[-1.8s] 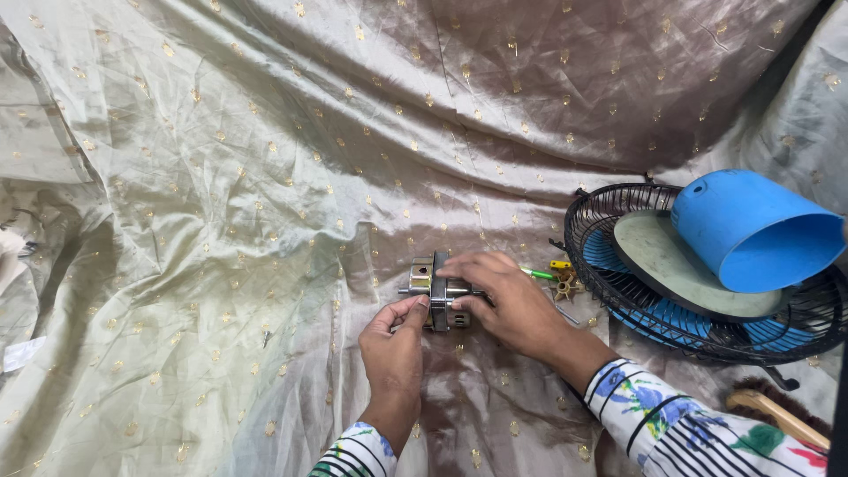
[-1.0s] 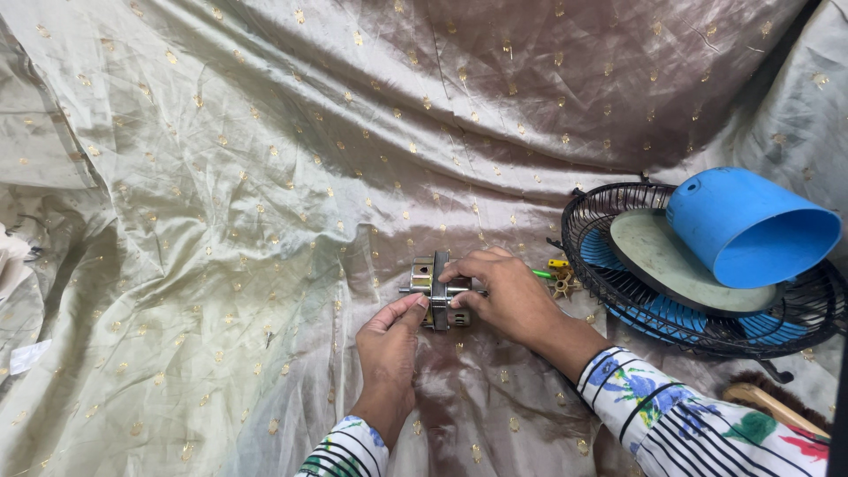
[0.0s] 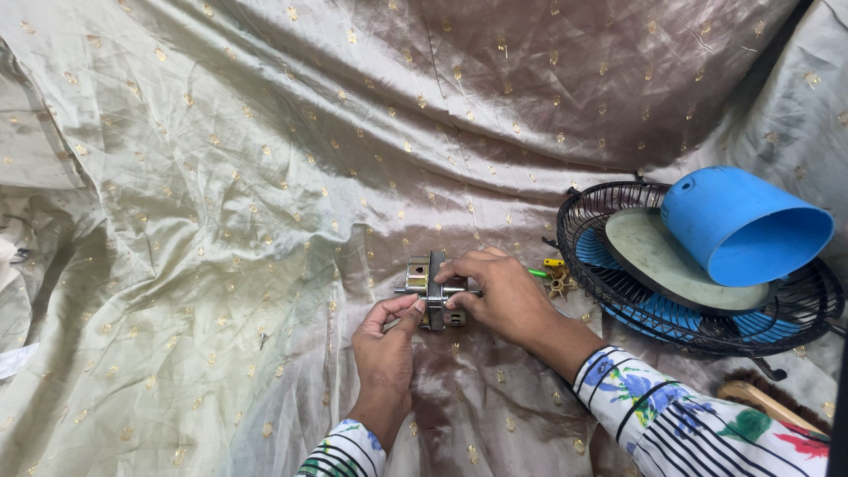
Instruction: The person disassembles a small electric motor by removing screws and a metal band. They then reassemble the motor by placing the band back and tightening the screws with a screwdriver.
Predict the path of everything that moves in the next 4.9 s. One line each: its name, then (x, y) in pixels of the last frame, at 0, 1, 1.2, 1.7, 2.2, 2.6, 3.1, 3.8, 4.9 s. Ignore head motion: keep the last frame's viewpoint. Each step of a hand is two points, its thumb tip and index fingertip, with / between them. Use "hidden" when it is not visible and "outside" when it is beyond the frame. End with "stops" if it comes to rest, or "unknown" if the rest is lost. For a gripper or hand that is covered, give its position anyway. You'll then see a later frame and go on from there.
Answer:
right hand: (450, 306)/(441, 278) (451, 315)/(454, 290) (459, 311)/(456, 292) stops

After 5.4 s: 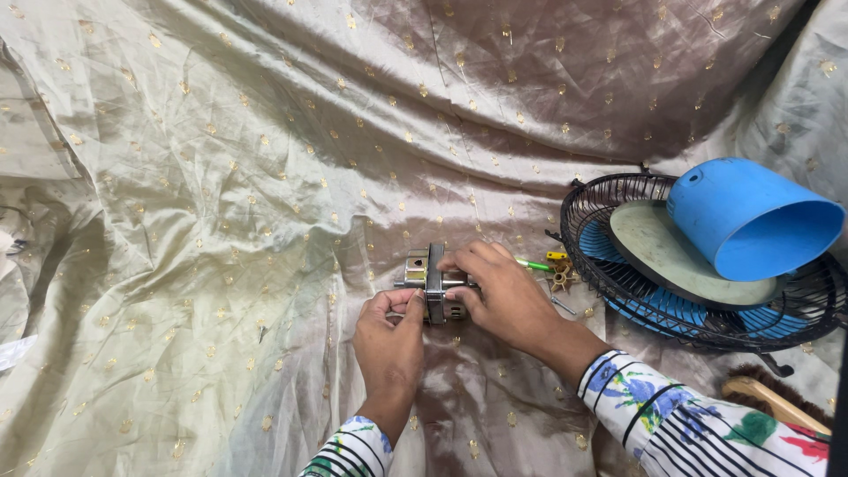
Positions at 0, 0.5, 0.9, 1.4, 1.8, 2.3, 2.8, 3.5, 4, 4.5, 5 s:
left hand: (417, 296)/(414, 298) (413, 291)/(415, 294) (414, 291)/(415, 289) (414, 295)/(413, 296) (415, 288)/(418, 297) (418, 299)/(411, 290) (415, 295)/(414, 290) (418, 292)/(412, 295) (418, 290)/(412, 301) (427, 297)/(420, 292) (473, 304)/(422, 290)
right hand: (456, 296)/(446, 266) (450, 295)/(441, 272) (451, 295)/(444, 268) (450, 295)/(442, 270) (451, 297)/(444, 273) (455, 298)/(448, 274) (458, 296)/(455, 290) (459, 296)/(456, 291) (460, 300)/(457, 289) (459, 296)/(458, 285) (484, 305)/(466, 267)

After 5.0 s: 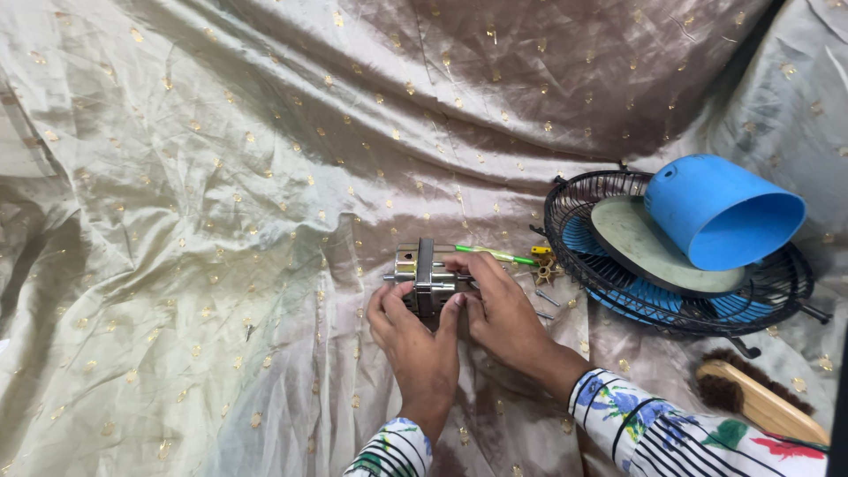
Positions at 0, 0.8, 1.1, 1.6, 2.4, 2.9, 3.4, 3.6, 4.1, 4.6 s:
black-handled screwdriver: hidden (530, 336) (531, 342) (530, 320) (500, 316) (524, 322) stops
long silver screw: (423, 288) (411, 282) (408, 284) (411, 284) (406, 275) stops
left hand: (457, 299)/(406, 286) (429, 290)/(400, 282) (425, 288)/(393, 283) (422, 292)/(400, 282) (412, 288)/(397, 277) stops
right hand: (467, 299)/(450, 262) (496, 316)/(504, 293) (518, 359)/(532, 324) (515, 310)/(516, 312) (486, 333)/(492, 312) (510, 334)/(523, 319) (511, 328)/(530, 320) (512, 331)/(528, 322) (512, 330)/(527, 324) (506, 312)/(515, 332)

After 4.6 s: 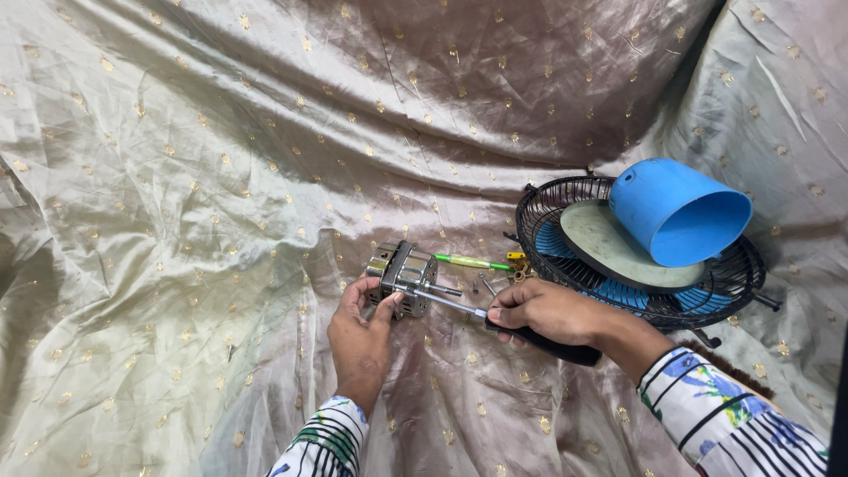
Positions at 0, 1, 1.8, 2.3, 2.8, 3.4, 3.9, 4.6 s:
right hand: (483, 314)/(493, 333) (483, 340)/(501, 327) (477, 335)/(495, 311) (477, 334)/(490, 318) (490, 342)/(494, 298) (483, 298)/(501, 322) (485, 328)/(511, 300) (483, 325)/(509, 325)

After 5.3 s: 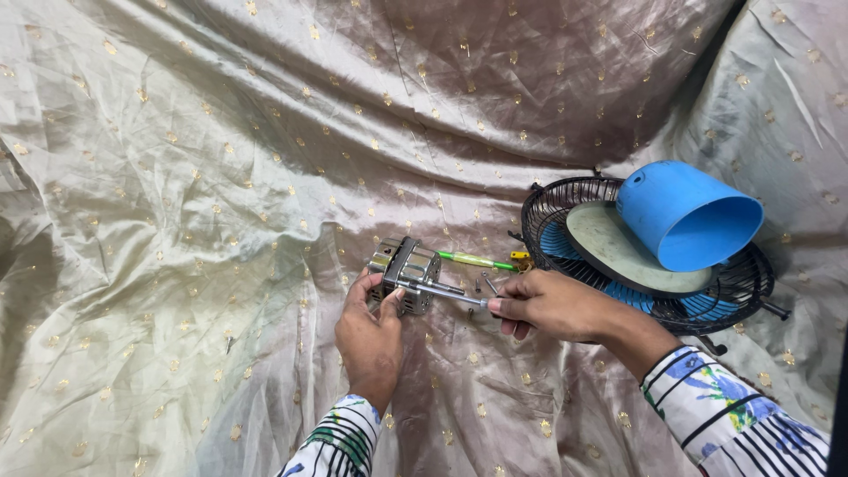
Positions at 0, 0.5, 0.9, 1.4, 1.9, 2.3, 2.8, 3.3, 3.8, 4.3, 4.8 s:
black-handled screwdriver: (504, 309) (502, 314) (501, 316) (500, 313) (502, 313) (503, 330) (501, 317) (503, 317) (505, 306) (504, 308) (505, 315)
right hand: (484, 305)/(504, 327) (487, 327)/(506, 323) (480, 325)/(496, 307) (485, 315)/(507, 330) (483, 328)/(507, 317) (478, 299)/(493, 319) (487, 336)/(495, 303) (492, 347)/(500, 301) (486, 299)/(507, 323) (489, 320)/(514, 322) (490, 340)/(508, 304)

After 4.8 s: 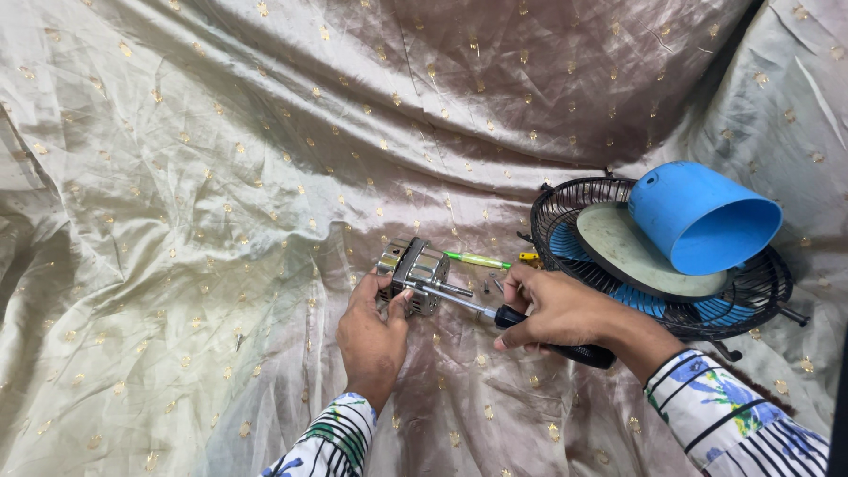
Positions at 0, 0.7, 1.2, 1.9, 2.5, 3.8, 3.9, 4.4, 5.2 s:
right hand: (496, 344)/(515, 308) (496, 343)/(522, 314) (499, 333)/(520, 325) (493, 315)/(512, 328) (492, 316)/(515, 329) (491, 312)/(512, 326) (491, 301)/(506, 331) (487, 309)/(517, 324) (492, 293)/(499, 326)

